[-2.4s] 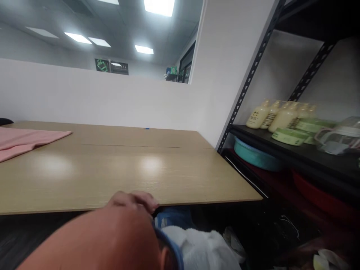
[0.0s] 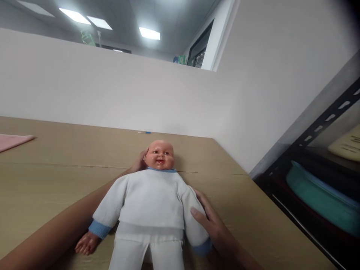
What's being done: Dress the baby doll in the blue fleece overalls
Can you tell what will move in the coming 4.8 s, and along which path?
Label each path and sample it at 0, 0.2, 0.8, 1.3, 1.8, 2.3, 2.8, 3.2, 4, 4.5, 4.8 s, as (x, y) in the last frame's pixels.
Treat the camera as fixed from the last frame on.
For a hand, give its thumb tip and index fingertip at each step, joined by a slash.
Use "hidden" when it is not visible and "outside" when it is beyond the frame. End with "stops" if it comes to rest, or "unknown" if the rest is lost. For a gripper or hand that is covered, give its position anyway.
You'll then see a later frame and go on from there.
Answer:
baby doll with white body: (152, 206) (154, 194) (155, 188) (154, 187) (154, 187) (155, 187) (154, 186) (154, 186) (148, 201) stops
right hand: (192, 204)/(187, 187) (191, 205)/(192, 185) (190, 211)/(191, 191) (190, 212)/(190, 191) (190, 213)/(189, 192) (190, 212)/(189, 191) (190, 213)/(188, 190) (190, 210)/(189, 190) outside unknown

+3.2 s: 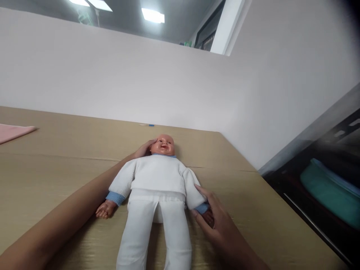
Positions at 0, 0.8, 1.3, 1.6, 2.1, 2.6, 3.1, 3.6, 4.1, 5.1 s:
baby doll with white body: (159, 182) (153, 199) stops
blue fleece overalls: hidden hidden outside outside hidden hidden hidden hidden (162, 224) (173, 233)
right hand: (196, 207)/(195, 187) outside unknown

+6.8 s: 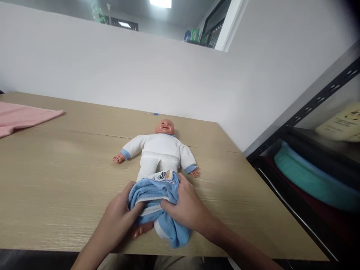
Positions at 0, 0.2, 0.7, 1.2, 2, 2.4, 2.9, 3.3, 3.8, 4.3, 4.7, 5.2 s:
blue fleece overalls: (160, 202) (161, 191) (154, 207) (152, 215) (159, 184) (162, 185) (167, 189) (167, 189) (169, 183) (169, 184) (171, 182) (170, 176)
left hand: (146, 195)/(145, 194) (147, 183)/(146, 181) (138, 203)/(139, 194) (137, 211)/(136, 196) (142, 179)/(146, 172) (144, 182)/(147, 176) (165, 174)/(164, 165) (171, 178)/(176, 176) (171, 172)/(178, 163) (171, 177)/(167, 176) (170, 170)/(172, 174) (165, 178)/(180, 173)
right hand: (164, 198)/(159, 188) (165, 183)/(167, 185) (154, 204)/(169, 206) (150, 208)/(155, 204) (158, 186)/(153, 173) (163, 177)/(160, 162) (177, 174)/(172, 167) (180, 200)/(178, 196) (188, 182)/(181, 182) (186, 186)/(179, 185) (185, 193)/(171, 187) (184, 186)/(181, 183)

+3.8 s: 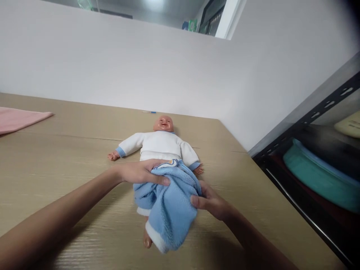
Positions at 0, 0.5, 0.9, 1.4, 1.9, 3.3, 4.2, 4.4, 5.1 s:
blue fleece overalls: (168, 197) (168, 200) (170, 197) (169, 190) (173, 208) (174, 206) (165, 198) (164, 194) (164, 188)
left hand: (170, 183)/(178, 170) (169, 193)/(166, 188) (169, 183)/(171, 185) (162, 194)/(181, 184) (170, 205)/(176, 192) (165, 216)/(175, 197) (153, 199)/(155, 179) (148, 187)/(149, 179) (143, 162)/(142, 168)
right hand: (190, 198)/(182, 195) (188, 204)/(179, 200) (188, 214)/(171, 202) (186, 206)/(182, 197) (174, 222)/(176, 199) (185, 218)/(191, 200) (189, 207)/(189, 195) (188, 182)/(187, 181) (185, 168)/(184, 169)

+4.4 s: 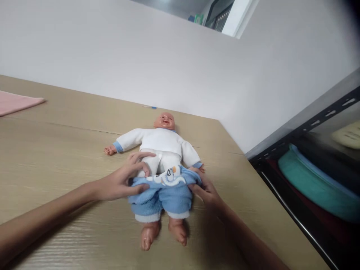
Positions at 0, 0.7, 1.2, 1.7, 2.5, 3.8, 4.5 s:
blue fleece overalls: (163, 193) (162, 187) (163, 179) (162, 178) (163, 180) (165, 174) (164, 178)
left hand: (147, 185)/(148, 177) (142, 159)/(141, 165) (153, 155)/(150, 151) (154, 152)/(152, 150) (149, 149)/(148, 154) (150, 142)/(148, 145) (145, 145)/(147, 147)
right hand: (188, 181)/(186, 180) (185, 167)/(183, 168) (179, 161)/(181, 157) (177, 155)/(176, 152) (185, 154)/(180, 156) (181, 149)/(182, 151) (189, 152)/(182, 152)

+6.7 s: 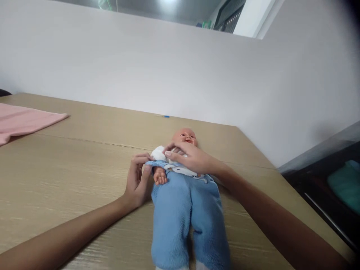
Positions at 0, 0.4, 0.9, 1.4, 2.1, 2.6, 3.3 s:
blue fleece overalls: (188, 208) (186, 206) (184, 204) stops
left hand: (148, 165)/(151, 164) (150, 150)/(149, 153) (163, 149)/(159, 150) (172, 148)/(169, 148) (173, 146)/(172, 148) (154, 179)/(163, 170) (170, 156)/(172, 154)
right hand: (166, 154)/(163, 154) (168, 153)/(170, 157) (177, 149)/(179, 153) (183, 147)/(184, 151) (185, 156)/(185, 155) (188, 155)/(187, 157) (216, 169)/(217, 162)

